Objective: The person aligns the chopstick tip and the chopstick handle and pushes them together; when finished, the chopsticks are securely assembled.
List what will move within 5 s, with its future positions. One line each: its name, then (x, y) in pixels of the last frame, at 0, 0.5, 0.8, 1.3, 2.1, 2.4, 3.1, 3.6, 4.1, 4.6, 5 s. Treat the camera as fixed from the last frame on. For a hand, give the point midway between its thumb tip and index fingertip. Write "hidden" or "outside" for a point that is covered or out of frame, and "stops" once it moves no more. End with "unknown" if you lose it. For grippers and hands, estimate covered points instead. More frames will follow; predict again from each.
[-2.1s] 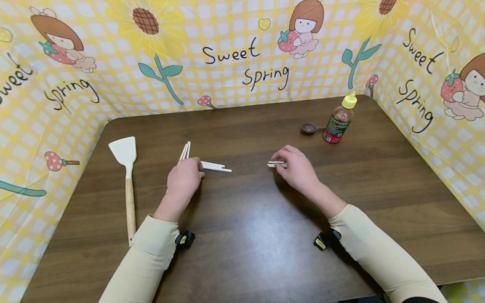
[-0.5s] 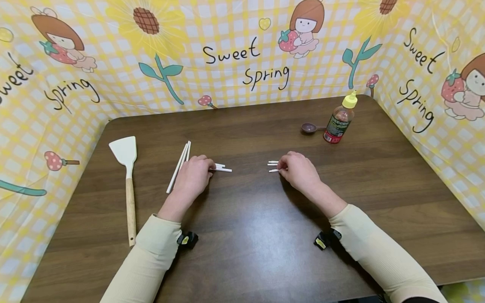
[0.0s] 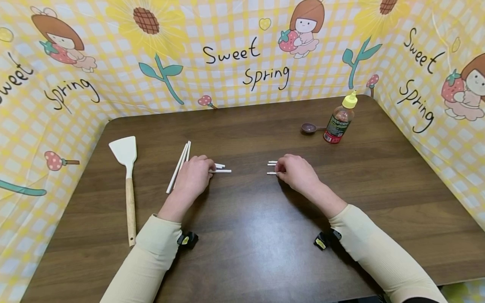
white chopstick handle: (217, 171) (218, 177) (220, 177) (227, 169) (236, 171) (237, 172) (239, 173) (240, 174) (240, 175) (240, 175) (228, 166)
white chopstick tip: (277, 173) (275, 174) (274, 176) (269, 168) (264, 171) (264, 171) (263, 172) (263, 173) (262, 173) (261, 175) (254, 157)
left hand: (205, 173) (208, 178) (209, 177) (219, 169) (227, 171) (229, 172) (231, 174) (232, 175) (232, 175) (230, 175) (217, 168)
right hand: (269, 173) (267, 175) (266, 176) (259, 168) (253, 172) (253, 173) (252, 173) (252, 174) (252, 174) (251, 172) (257, 161)

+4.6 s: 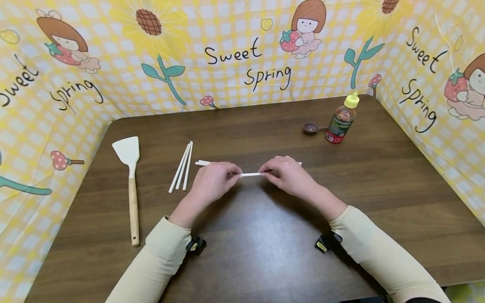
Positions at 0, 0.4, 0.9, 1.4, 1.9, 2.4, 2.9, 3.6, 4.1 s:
white chopstick handle: (242, 175) (230, 166) (193, 153) (174, 161) (172, 167) (171, 170) (169, 174) stops
white chopstick tip: (262, 174) (255, 157) (209, 134) (181, 143) (180, 149) stops
white chopstick handle: (202, 164) (202, 164) (202, 164) (202, 164) (202, 164) (202, 164) (213, 166) (212, 172) (215, 175)
left hand: (232, 175) (219, 167) (185, 155) (167, 165) (161, 170) (180, 160) (204, 166) (203, 173) (205, 175)
right hand: (253, 172) (259, 161) (266, 165) (268, 166) (269, 167) (271, 166) (272, 167) (272, 172) (271, 173)

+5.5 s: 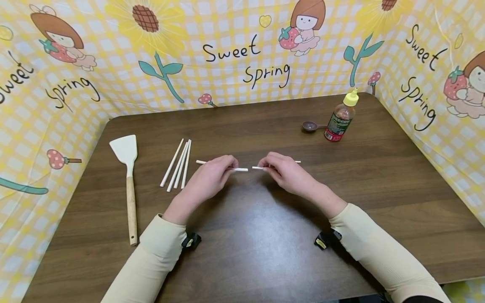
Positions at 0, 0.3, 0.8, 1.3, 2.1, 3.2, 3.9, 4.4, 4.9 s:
white chopstick tip: (264, 168) (266, 166) (266, 166) (267, 160) (266, 158) (265, 160) (265, 164) stops
right hand: (253, 168) (253, 166) (257, 162) (261, 157) (263, 154) (255, 160) (254, 164) stops

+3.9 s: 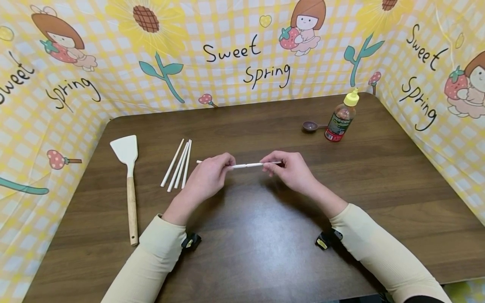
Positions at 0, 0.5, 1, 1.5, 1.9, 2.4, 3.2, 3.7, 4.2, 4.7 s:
white chopstick handle: (235, 167) (236, 168) (238, 170) (238, 172) (233, 168) (213, 159) (179, 155) (167, 159) (164, 162) (165, 164)
white chopstick tip: (265, 164) (264, 166) (265, 167) (265, 166) (258, 159) (231, 141) (193, 136) (180, 141) (174, 145) (173, 148)
left hand: (226, 167) (225, 168) (224, 171) (229, 172) (223, 169) (203, 162) (172, 157) (160, 161) (157, 165) (158, 168)
right hand: (255, 165) (254, 166) (254, 168) (253, 167) (257, 158) (266, 154) (269, 157) stops

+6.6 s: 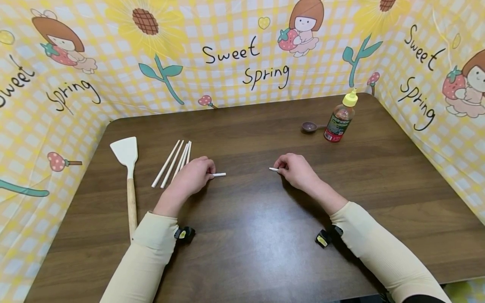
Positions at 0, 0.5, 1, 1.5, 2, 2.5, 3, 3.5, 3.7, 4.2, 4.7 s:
white chopstick handle: (214, 175) (217, 170) (222, 168) (227, 168) (232, 169) (235, 170) (239, 172) (240, 173) stops
white chopstick tip: (279, 170) (277, 163) (272, 163) (269, 165) (267, 167) (265, 170) (263, 171) stops
left hand: (206, 175) (209, 170) (215, 168) (221, 168) (226, 169) (230, 170) (232, 172) (233, 173) stops
right hand: (269, 170) (266, 163) (260, 163) (257, 165) (255, 167) (253, 170) (252, 172) stops

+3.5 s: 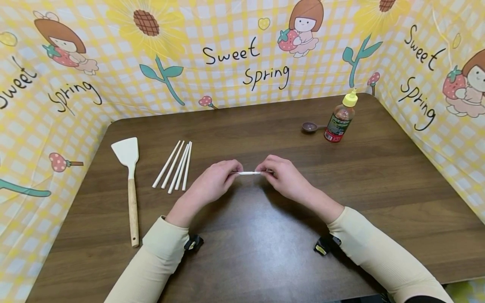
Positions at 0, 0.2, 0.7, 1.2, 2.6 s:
white chopstick handle: (240, 173) (241, 174) (241, 173) (242, 174) (202, 160)
white chopstick tip: (263, 173) (263, 173) (262, 172) (261, 173) (209, 141)
left hand: (233, 173) (233, 173) (234, 174) (235, 175) (195, 166)

